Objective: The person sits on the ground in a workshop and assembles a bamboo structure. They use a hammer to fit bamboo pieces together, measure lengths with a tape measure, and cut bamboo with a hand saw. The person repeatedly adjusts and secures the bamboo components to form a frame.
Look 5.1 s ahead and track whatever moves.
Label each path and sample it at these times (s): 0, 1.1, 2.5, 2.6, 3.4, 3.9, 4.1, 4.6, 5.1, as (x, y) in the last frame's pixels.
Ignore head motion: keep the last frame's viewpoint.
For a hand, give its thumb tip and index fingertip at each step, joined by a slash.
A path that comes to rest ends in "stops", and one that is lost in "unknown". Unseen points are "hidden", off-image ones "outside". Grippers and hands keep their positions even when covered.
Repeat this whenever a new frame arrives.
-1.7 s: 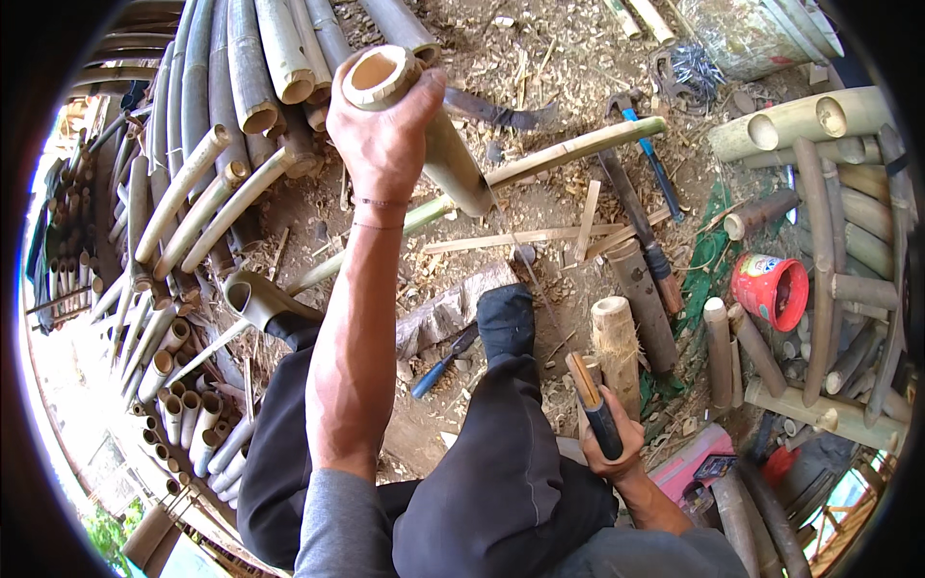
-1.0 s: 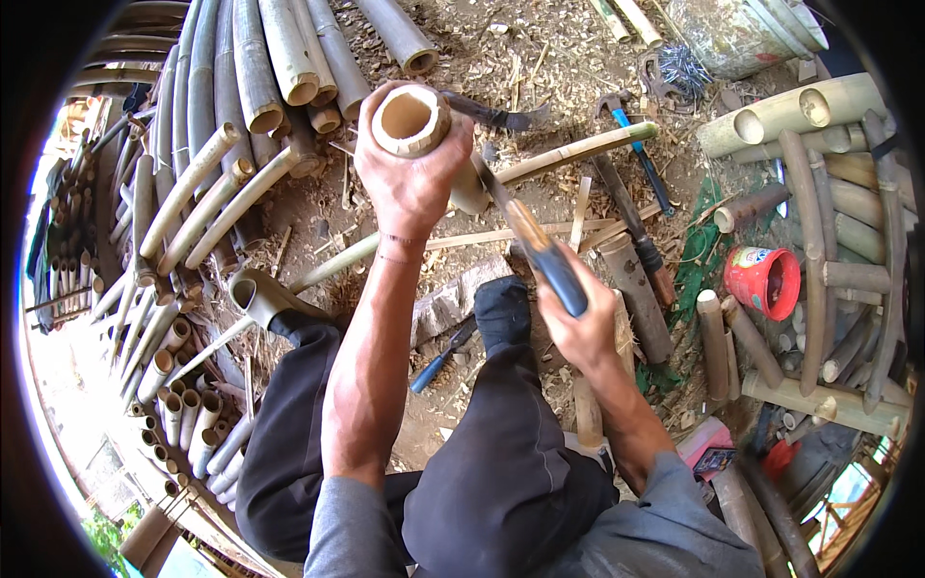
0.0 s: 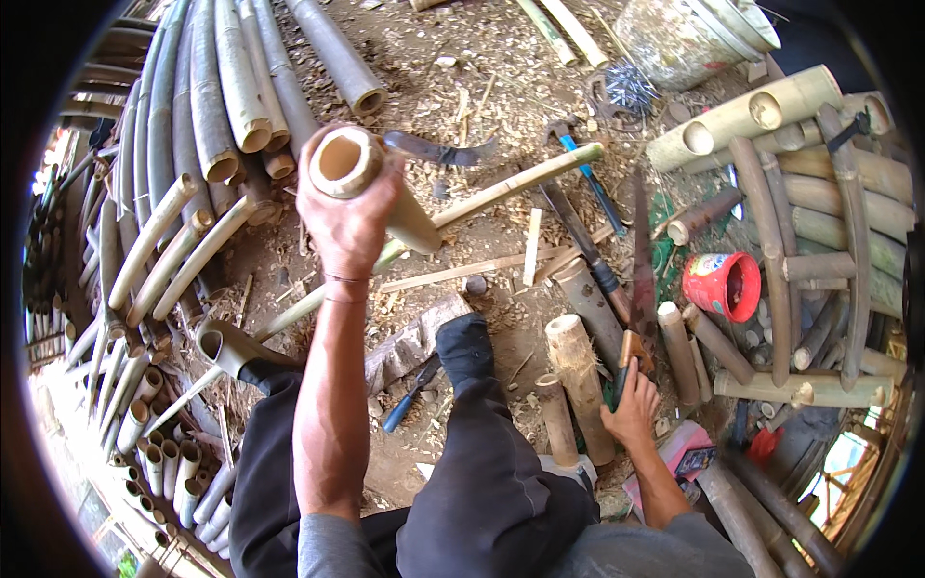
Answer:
hand saw with wood and black handle: (640, 289) (649, 219) stops
green bamboo pole with thick crosspiece: (415, 231) (413, 233) (420, 229) (421, 227) (432, 262) (490, 303) (542, 250) (175, 325) (107, 238)
flat bamboo strip: (575, 251) (575, 251) (520, 233) (520, 225) (538, 281) stops
left hand: (396, 156)/(355, 129) (425, 188)/(372, 146) (414, 185)/(363, 143) (417, 188)/(365, 145) (380, 167)/(353, 158) (377, 381)/(364, 370) (372, 360)/(365, 357) (123, 386)/(114, 377) (149, 256)/(123, 239)
right hand: (615, 393)/(636, 360) (590, 148)/(588, 154) (603, 231)/(595, 237) (605, 230)/(596, 237) (598, 200)/(586, 158) (653, 230)/(659, 228) (695, 192)/(696, 183) (345, 222)/(347, 183) (210, 123)/(203, 96)

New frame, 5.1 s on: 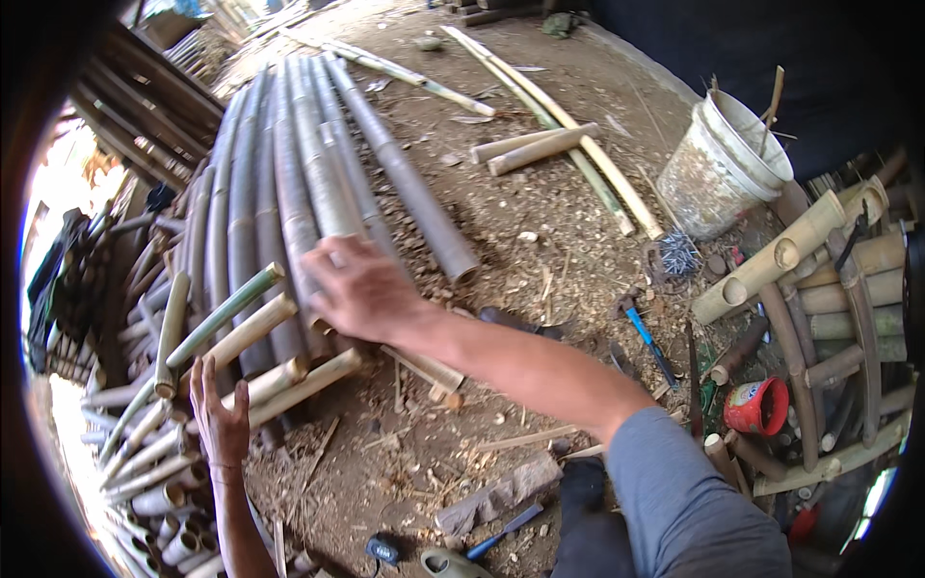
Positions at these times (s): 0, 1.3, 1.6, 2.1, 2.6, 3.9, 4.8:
pale bamboo pole with brown crosspiece: (581, 134) (489, 139) (480, 177) stops
light green bamboo pole with tan crosspiece: (561, 137) (561, 137) (561, 137) (571, 103) (679, 140) (603, 160) (594, 181)
left hand: (236, 388)/(204, 359) (493, 314)/(468, 312) (465, 394)/(452, 387) (459, 366)/(447, 357) (540, 244)/(500, 205) (487, 369)/(471, 343) outside/(497, 574)
right hand: (328, 288)/(321, 257) (530, 275)/(542, 246) (550, 226)/(553, 220) (636, 192)/(651, 187) (768, 321)/(768, 295) (660, 304)/(658, 299) (628, 513)/(629, 489)

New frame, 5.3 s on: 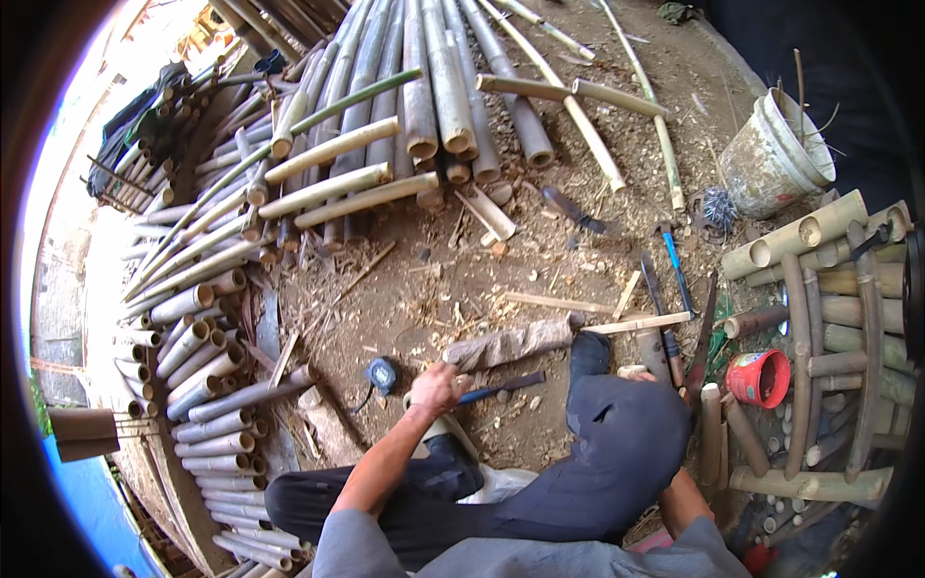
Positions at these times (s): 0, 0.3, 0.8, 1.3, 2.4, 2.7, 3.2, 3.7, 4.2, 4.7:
pale bamboo pole with brown crosspiece: (567, 95) (567, 95) (562, 102) (566, 172) (565, 244) stops
tape measure with green blade: (382, 374) (396, 369) (410, 359) (406, 340) (533, 304) (590, 360) (596, 372) (611, 375) stops
left hand: (463, 381)/(451, 372) (411, 381)/(379, 355) (412, 373)/(381, 356) (526, 340)/(510, 330) (508, 293)/(542, 295) (576, 334)/(584, 336) (544, 335)/(547, 341) (477, 268)/(475, 269) (472, 270)/(470, 272) (475, 277)/(475, 276)
right hand: (625, 400)/(635, 377) (643, 245)/(652, 221) (605, 190)/(614, 188) (586, 342)/(601, 323) (551, 358)/(547, 276) (589, 382)/(591, 330) (598, 383)/(604, 345) (612, 389)/(619, 375) (609, 390)/(616, 374) (610, 396)/(619, 378)

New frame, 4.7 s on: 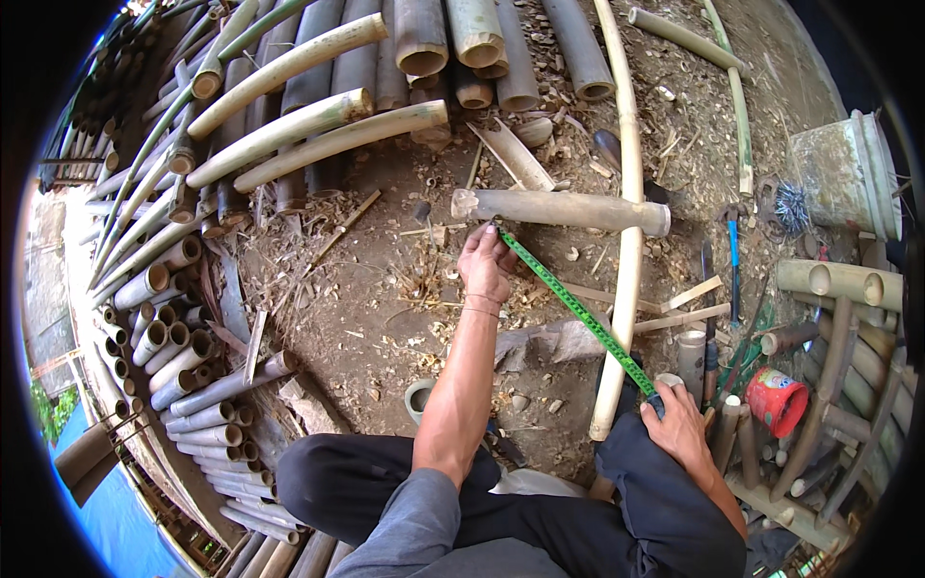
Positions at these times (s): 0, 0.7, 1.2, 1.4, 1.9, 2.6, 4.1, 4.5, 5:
left hand: (488, 226)/(488, 223) (472, 212)/(473, 207) stops

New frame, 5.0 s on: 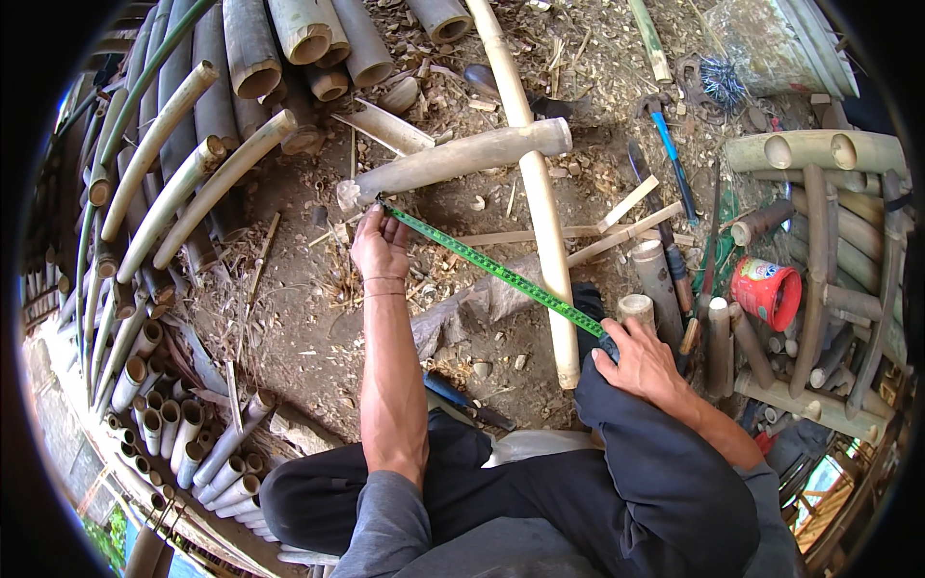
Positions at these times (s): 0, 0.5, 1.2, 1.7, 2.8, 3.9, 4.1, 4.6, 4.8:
pale bamboo pole with brown crosspiece: (526, 140) (526, 140) (520, 113) (516, 74) outside outside stops
tape measure with green blade: (608, 347) (618, 343) (600, 309) (584, 297) stops
left hand: (373, 207)/(375, 204) (383, 202)/(381, 197) (599, 350)/(566, 335) (652, 388)/(610, 367) (403, 93)/(394, 98) (457, 21)/(401, 31) (467, 20)/(411, 29) unknown
right hand: (599, 354)/(608, 324) (607, 350)/(618, 305) (590, 296)/(600, 265) (583, 318)/(586, 300) (689, 40)/(688, 36) outside outside unknown

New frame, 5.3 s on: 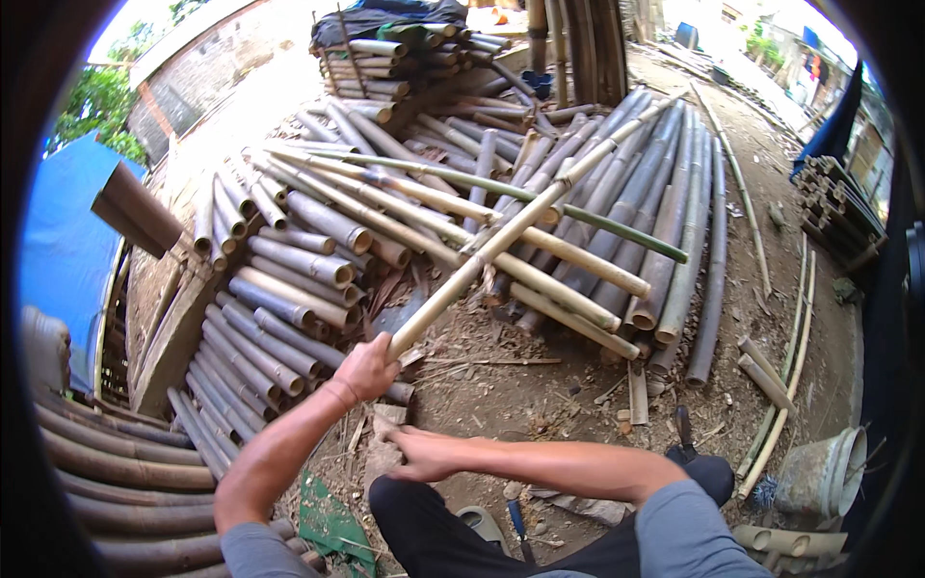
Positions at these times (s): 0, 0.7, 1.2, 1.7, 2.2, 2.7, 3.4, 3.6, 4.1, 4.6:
long thin bamboo pole: (535, 210) (506, 256) (533, 193) (511, 180) (485, 156) (482, 257) (534, 257) (516, 222) (531, 174) (511, 175)
left hand: (398, 366)/(389, 352) (442, 332)/(429, 333) (410, 302)/(396, 293) (399, 291)/(382, 279) (360, 285)/(341, 263) (349, 348)/(355, 374) (395, 392)/(390, 375) (369, 389)/(357, 391) (359, 372)/(345, 368) (384, 346)/(371, 346)
right hand: (396, 470)/(392, 432) (707, 562)/(713, 552) outside (642, 553)/(651, 553) (645, 556)/(655, 552) (525, 575)/(525, 567) (533, 574)/(535, 569) (533, 567)/(535, 562) (663, 560)/(671, 558) (570, 552)/(596, 541)

